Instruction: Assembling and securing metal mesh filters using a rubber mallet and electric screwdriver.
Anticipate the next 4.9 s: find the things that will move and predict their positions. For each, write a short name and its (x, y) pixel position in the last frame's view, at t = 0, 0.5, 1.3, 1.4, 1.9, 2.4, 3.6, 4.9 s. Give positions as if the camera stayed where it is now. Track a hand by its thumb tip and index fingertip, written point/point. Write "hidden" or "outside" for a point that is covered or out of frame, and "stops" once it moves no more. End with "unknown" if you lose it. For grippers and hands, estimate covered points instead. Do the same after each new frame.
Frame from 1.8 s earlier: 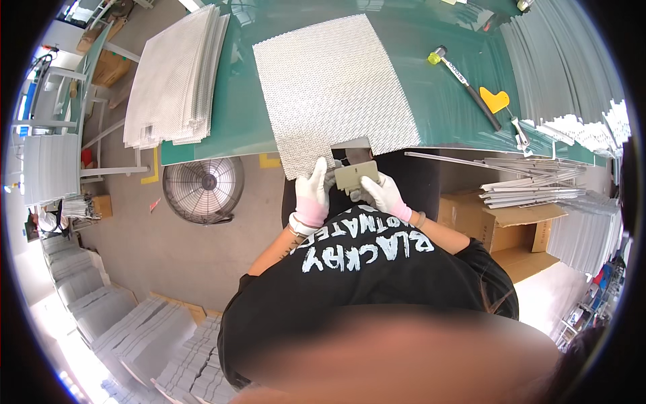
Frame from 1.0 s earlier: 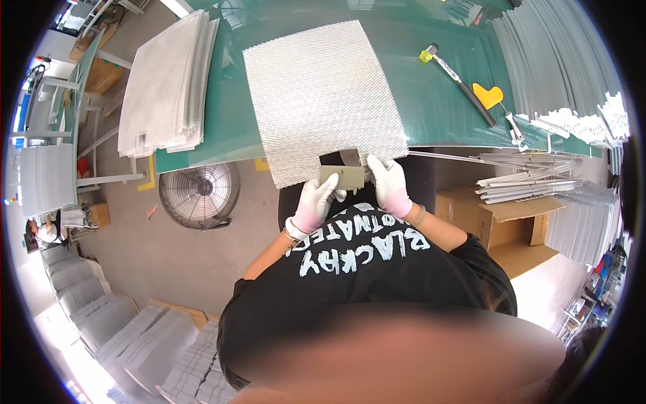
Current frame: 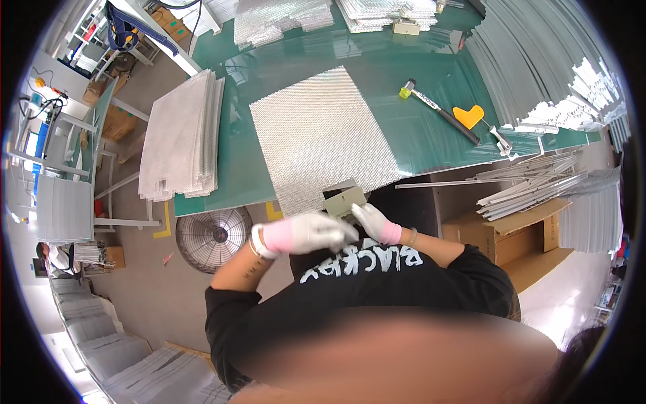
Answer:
silver metal mesh sheet: (323, 139) (339, 149) (340, 115) (342, 113) (342, 113) (342, 113) (316, 82) (299, 96)
gray plastic filter latch: (344, 202) (382, 202) (353, 165) (352, 164) (347, 156) (347, 156) (312, 126) (307, 134)
aluminum frame strip: (474, 181) (474, 181) (474, 181) (478, 179) (416, 192) (392, 253) (396, 210) (409, 210)
left hand: (342, 234)/(353, 230) (375, 188)/(378, 157) (358, 155)/(369, 134) (369, 180)/(380, 163) (287, 199)/(311, 191) (260, 216)/(282, 220) (357, 114)/(363, 112) (361, 119)/(363, 114)
right hand: (351, 204)/(342, 214) (390, 187)/(380, 189) (372, 200)/(372, 186) (406, 192)/(407, 179) (423, 205)/(410, 204) (569, 135)/(559, 131) (384, 154)/(381, 133) (373, 131)/(365, 116)

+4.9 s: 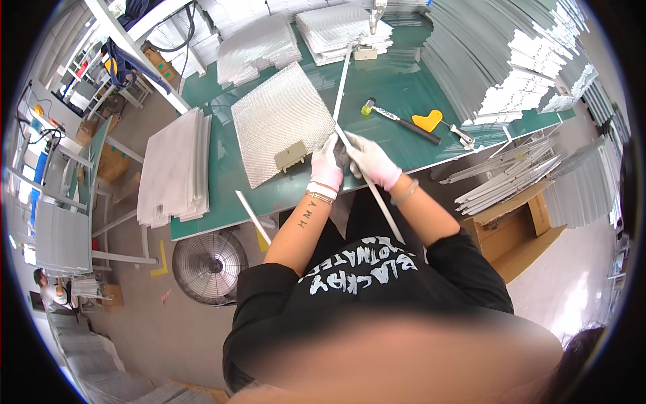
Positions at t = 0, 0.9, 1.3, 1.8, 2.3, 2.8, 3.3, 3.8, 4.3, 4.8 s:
silver metal mesh sheet: (282, 121) (291, 121) (257, 109) outside (255, 16) (272, 62) (284, 102) (288, 116) (276, 144) (300, 157)
gray plastic filter latch: (291, 156) (311, 156) (304, 187) (279, 79) (288, 108) (300, 141) (306, 161) (305, 165) (282, 138) (297, 126)
aluminum frame strip: (384, 209) (385, 206) (342, 265) (313, 180) (311, 172) (308, 181) (299, 160) (292, 152) (273, 127) (287, 113)
left hand: (336, 139)/(338, 134) (260, 179)/(249, 164) (237, 221)/(225, 192) (207, 110)/(198, 102) (232, 135)/(224, 123) (218, 110)/(215, 116) (240, 151)/(231, 139) (226, 164)/(216, 134) (217, 251)/(237, 238) (263, 208)/(284, 187)
right hand: (347, 147)/(340, 136) (362, 135)/(362, 135) (373, 137)/(356, 120) (351, 53)/(359, 61) (351, 86)/(349, 77) (356, 64)/(366, 71) (360, 104)/(358, 86) (376, 90)/(366, 74) (422, 148)/(402, 147) (425, 198)/(421, 169)

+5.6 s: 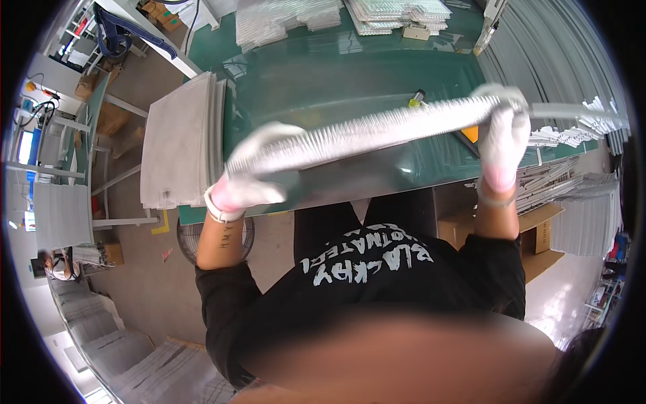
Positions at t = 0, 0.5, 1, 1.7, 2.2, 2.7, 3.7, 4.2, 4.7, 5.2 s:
silver metal mesh sheet: (363, 141) (349, 104) (370, 213) (374, 215) (377, 216) (378, 210) (360, 103) (346, 96) (353, 101) (380, 182)
gray plastic filter latch: (351, 147) (353, 147) (352, 152) (357, 155) (357, 156) (358, 152) (362, 141) (356, 146) (359, 142) (357, 121)
aluminum frame strip: (404, 133) (353, 151) (352, 147) (357, 149) (357, 150) (381, 145) (364, 146) (356, 151) (361, 146) (356, 117)
left hand: (296, 188)/(301, 132) (247, 105)/(239, 89) (307, 181)/(318, 163) (315, 190)/(332, 166) (296, 175)/(306, 162) (356, 167)/(370, 151) (263, 110)/(254, 92) (253, 86)/(238, 74) (243, 96)/(233, 90) (329, 251)/(336, 244)
right hand: (500, 100)/(487, 93) (458, 50)/(448, 44) (479, 199)/(469, 182) (469, 195)/(476, 184) (478, 187)/(478, 181) (480, 180)/(476, 179) (456, 63)/(449, 58) (374, 140)/(428, 99) (465, 53)/(458, 43) (492, 214)/(483, 176)

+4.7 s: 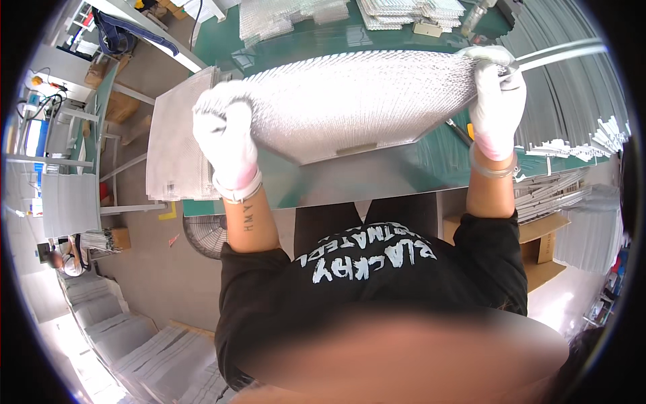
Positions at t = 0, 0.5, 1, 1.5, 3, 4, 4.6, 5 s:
silver metal mesh sheet: (351, 106) (376, 189) (375, 198) (374, 198) (344, 107) (324, 114) (325, 114) (320, 99)
gray plastic filter latch: (355, 149) (357, 125) (356, 131) (355, 133) (359, 154) (333, 163) (334, 161) (340, 157)
aluminum frame strip: (357, 154) (356, 120) (355, 125) (354, 128) (361, 161) (334, 170) (335, 168) (341, 163)
left hand: (240, 97)/(229, 92) (320, 255)/(329, 248) (295, 159)/(303, 148) (295, 155)/(300, 148) (234, 96)/(224, 80) (266, 83)/(210, 78) (245, 82)/(222, 68) (230, 78)/(211, 63)
right hand: (476, 58)/(469, 47) (488, 233)/(484, 192) (482, 198)/(490, 186) (482, 208)/(488, 185) (450, 78)/(434, 47) (369, 69)/(292, 53) (363, 65)/(290, 53) (417, 60)/(389, 28)

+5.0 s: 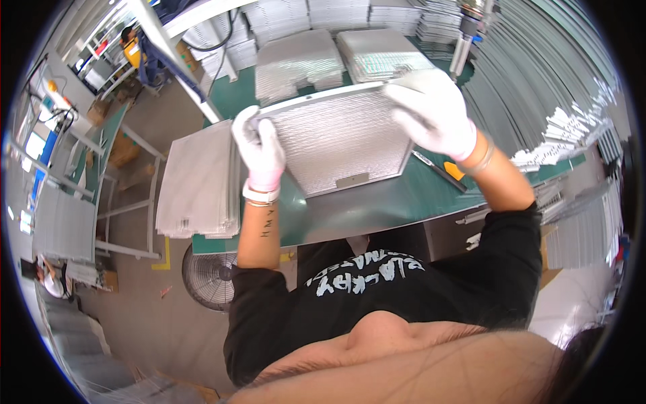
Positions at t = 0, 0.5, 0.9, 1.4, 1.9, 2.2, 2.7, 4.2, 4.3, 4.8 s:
silver metal mesh sheet: (338, 139) (305, 153) (314, 144) (316, 142) (322, 145) (319, 141) (316, 135) hidden hidden (312, 186)
gray plastic filter latch: (352, 181) (298, 158) (260, 142) (263, 140) (269, 139) (267, 137) (268, 131) hidden hidden (277, 145)
aluminum frame strip: (353, 186) (337, 174) (336, 174) (338, 173) (321, 170) (318, 169) (317, 166) hidden hidden (312, 186)
rubber mallet with yellow tip: (432, 166) (432, 165) (519, 119) (457, 153) (427, 169) stops
orange electric screwdriver with feeder: (471, 12) (471, 12) (471, 12) (471, 12) (471, 12) (424, 31) (429, 34) (377, 85) (392, 92) (451, 51)
left hand: (264, 123)/(252, 108) (388, 146)/(409, 134) (393, 143)/(375, 133) (391, 142)/(376, 130) (407, 134)/(394, 142) (410, 133)/(397, 133) (409, 127)/(401, 126) (406, 142)/(398, 131) (410, 144)/(400, 134) (337, 253)/(324, 254)
right hand: (401, 108)/(385, 88) (445, 177)/(443, 166) (515, 168)/(520, 131) (474, 186)/(468, 154) (477, 36)/(489, 19) outside outside (387, 30)/(361, 23) (388, 33)/(374, 25) outside

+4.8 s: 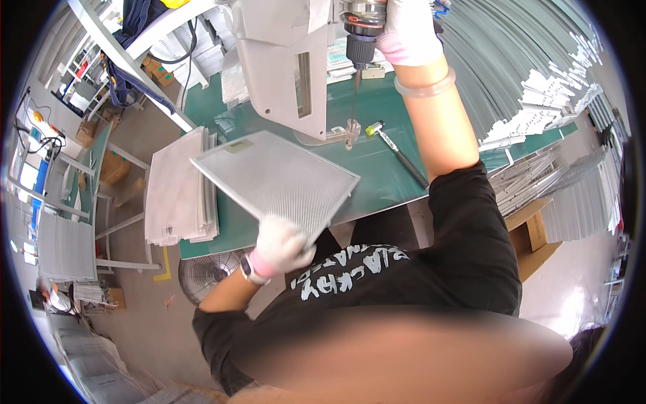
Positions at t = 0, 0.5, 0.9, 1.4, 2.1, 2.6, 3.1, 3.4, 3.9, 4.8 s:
silver metal mesh sheet: (278, 182) (316, 212) (350, 229) (351, 232) (376, 238) (327, 199) (311, 154) (344, 201) hidden hidden
gray plastic filter latch: (238, 146) (289, 184) hidden hidden hidden (316, 153) (285, 78) hidden hidden hidden
aluminum frame strip: (278, 182) (316, 212) (362, 209) (359, 219) (389, 228) (327, 199) (311, 154) (344, 201) hidden hidden
orange electric screwdriver with feeder: (361, 20) (361, 36) (348, 80) (353, 87) (353, 100) (415, 36) outside outside stops
left hand: (309, 245)/(295, 248) (285, 190)/(273, 172) (349, 216)/(345, 199) (349, 224)/(347, 207) (356, 234)/(351, 208) (310, 155)/(299, 149) (282, 79)/(267, 75) (357, 160)/(349, 141) (185, 199)/(164, 195) (192, 211)/(173, 212)
right hand: outside outside (343, 70)/(338, 76) (351, 97)/(329, 57) (355, 144)/(325, 114) outside unknown

